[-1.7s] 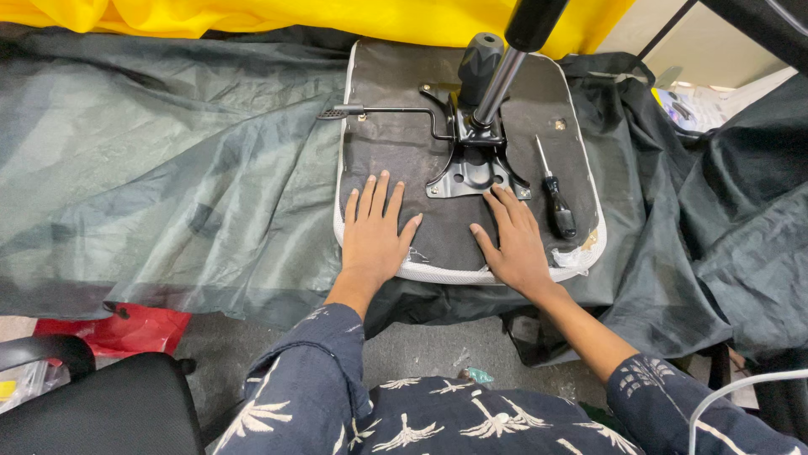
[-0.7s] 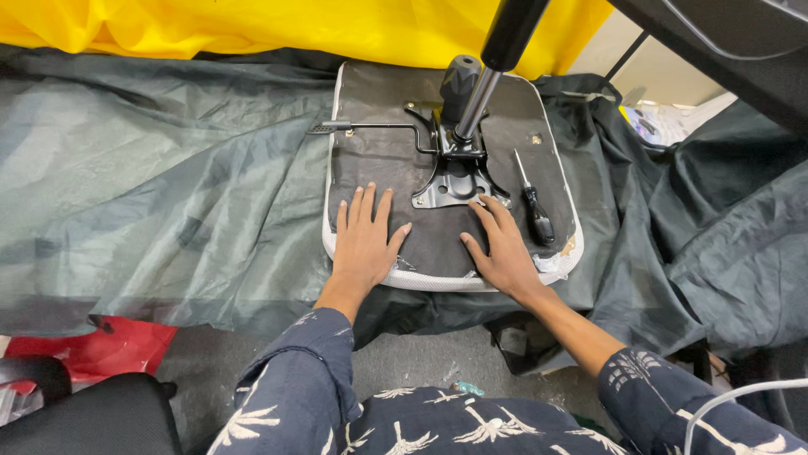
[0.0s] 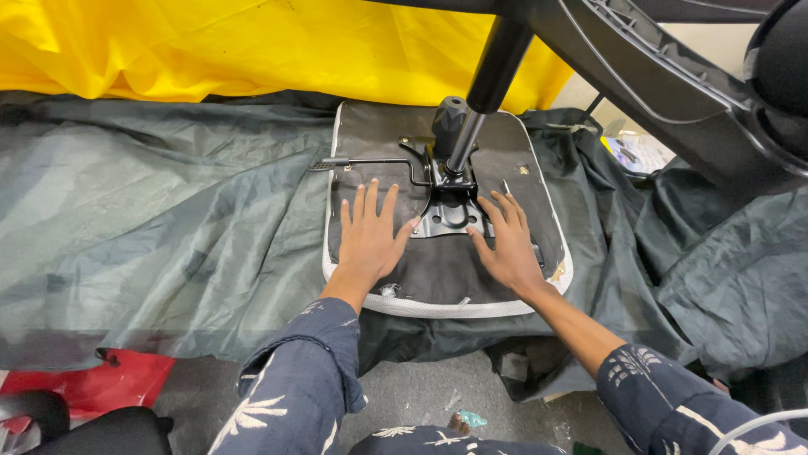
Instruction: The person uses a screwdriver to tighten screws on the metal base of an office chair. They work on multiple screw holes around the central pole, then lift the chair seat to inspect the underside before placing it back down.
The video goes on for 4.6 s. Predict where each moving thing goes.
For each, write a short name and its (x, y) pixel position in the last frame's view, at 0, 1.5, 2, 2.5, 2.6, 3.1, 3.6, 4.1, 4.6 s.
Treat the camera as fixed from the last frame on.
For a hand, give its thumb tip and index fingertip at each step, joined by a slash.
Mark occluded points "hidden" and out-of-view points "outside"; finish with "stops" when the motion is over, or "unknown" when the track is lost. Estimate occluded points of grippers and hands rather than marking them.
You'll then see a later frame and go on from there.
black-handled screwdriver: (513, 198) (513, 198) (477, 232) (459, 184) (451, 174) (410, 168) (404, 160) (403, 150) (394, 143)
left hand: (414, 223)/(391, 184) (399, 267)/(374, 223) (402, 269)/(374, 223) (415, 242)/(406, 207) (419, 244)/(410, 209) (415, 237)/(412, 223) (415, 233)/(415, 227) stops
right hand: (470, 230)/(481, 198) (509, 257)/(527, 229) (508, 280)/(516, 244) (495, 211)/(517, 198) (490, 196)/(512, 175) (449, 194)/(472, 163) (440, 192)/(463, 156) (433, 191)/(451, 154) (430, 191)/(444, 150)

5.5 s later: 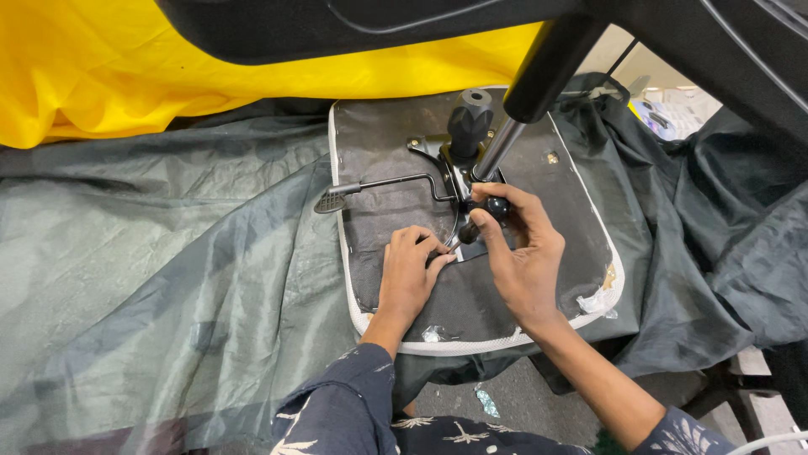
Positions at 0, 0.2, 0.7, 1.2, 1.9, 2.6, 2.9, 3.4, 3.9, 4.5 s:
left hand: (452, 258)/(443, 252) (453, 259)/(445, 252) (453, 257)/(448, 249) (458, 257)/(444, 252) (457, 257)/(448, 247) (457, 262)/(450, 248) (456, 263)/(449, 247) (459, 260)/(452, 240) (466, 273)/(450, 244) (465, 269)/(446, 247)
right hand: (475, 214)/(487, 185) (480, 217)/(485, 186) (472, 210)/(494, 202) (510, 210)/(509, 198) (512, 201)/(512, 182) (480, 211)/(499, 199) (491, 208)/(502, 193) (484, 193)/(496, 172) (459, 201)/(478, 190) (469, 202)/(487, 190)

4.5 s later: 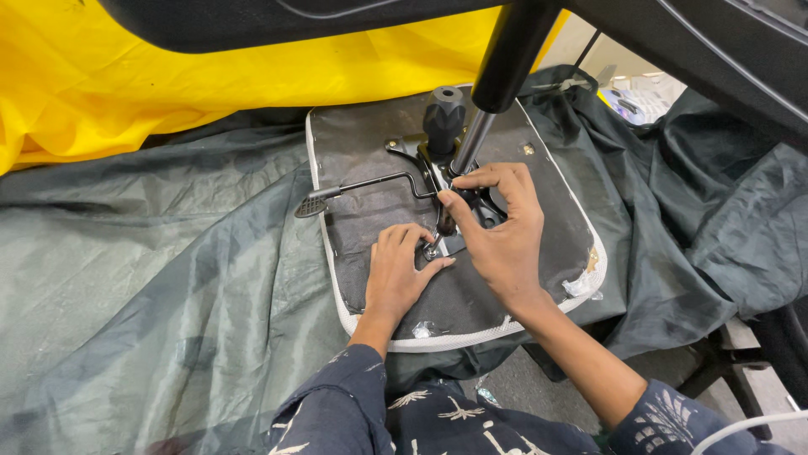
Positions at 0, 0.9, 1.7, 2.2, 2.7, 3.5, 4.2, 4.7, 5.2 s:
black-handled screwdriver: (448, 224) (447, 224) (443, 225) (436, 226) (452, 223) (460, 209) (460, 220) stops
right hand: (447, 196)/(463, 184) (443, 199)/(466, 184) (436, 197)/(461, 181) (434, 196)/(449, 181) (458, 190)/(479, 179) (480, 184)/(480, 170) (465, 190)/(484, 175) (448, 194)/(466, 178) (466, 191)/(487, 167)

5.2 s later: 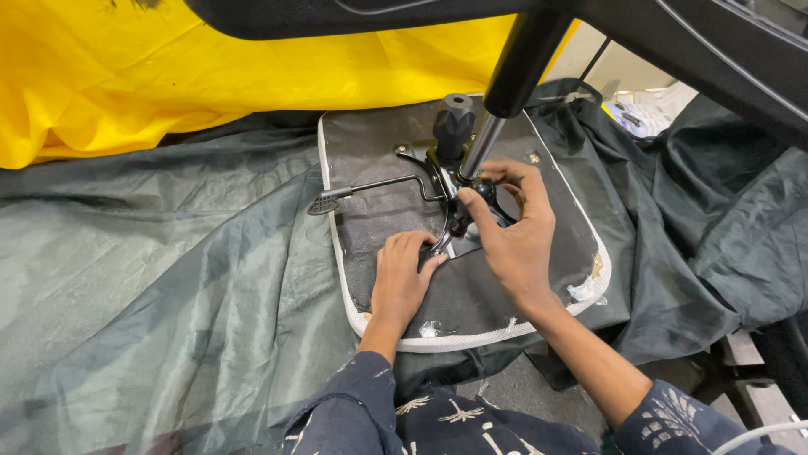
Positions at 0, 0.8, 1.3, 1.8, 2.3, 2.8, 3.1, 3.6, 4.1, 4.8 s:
black-handled screwdriver: (458, 221) (467, 213) (465, 210) (458, 212) (456, 211) (459, 207) (458, 206) (463, 208) (464, 212) (470, 208)
right hand: (466, 194)/(487, 172) (491, 188)/(509, 164) (490, 196)/(494, 180) (472, 182)/(485, 164) (468, 179)/(483, 154) (477, 183)/(474, 162) (470, 183)/(483, 149) (480, 178)/(481, 155) (470, 192)/(481, 165) (489, 188)/(494, 158)

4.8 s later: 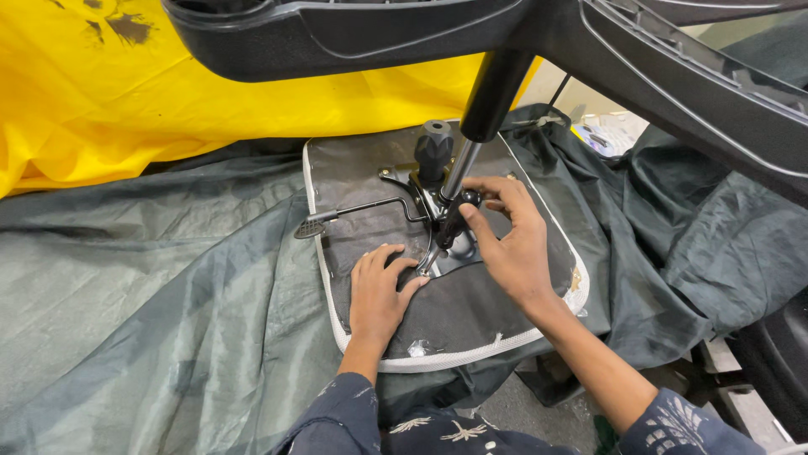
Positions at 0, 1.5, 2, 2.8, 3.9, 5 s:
right hand: (465, 211)/(468, 182) (468, 216)/(485, 193) (480, 215)/(500, 185) (466, 217)/(481, 193) (466, 212)/(480, 185) (459, 207)/(462, 187)

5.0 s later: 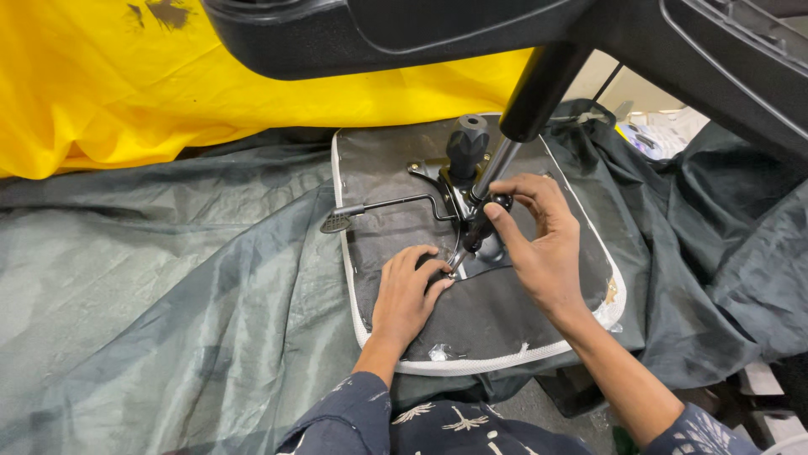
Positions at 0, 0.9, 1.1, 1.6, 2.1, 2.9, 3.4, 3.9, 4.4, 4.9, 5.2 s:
right hand: (492, 208)/(496, 188) (502, 206)/(515, 182) (490, 210)/(505, 194) (505, 215)/(509, 191) (514, 213)/(510, 197) (491, 216)/(507, 192) (489, 207)/(503, 187) (496, 211)/(508, 185) (498, 213)/(514, 188) (495, 213)/(511, 188) (493, 211)/(509, 194)

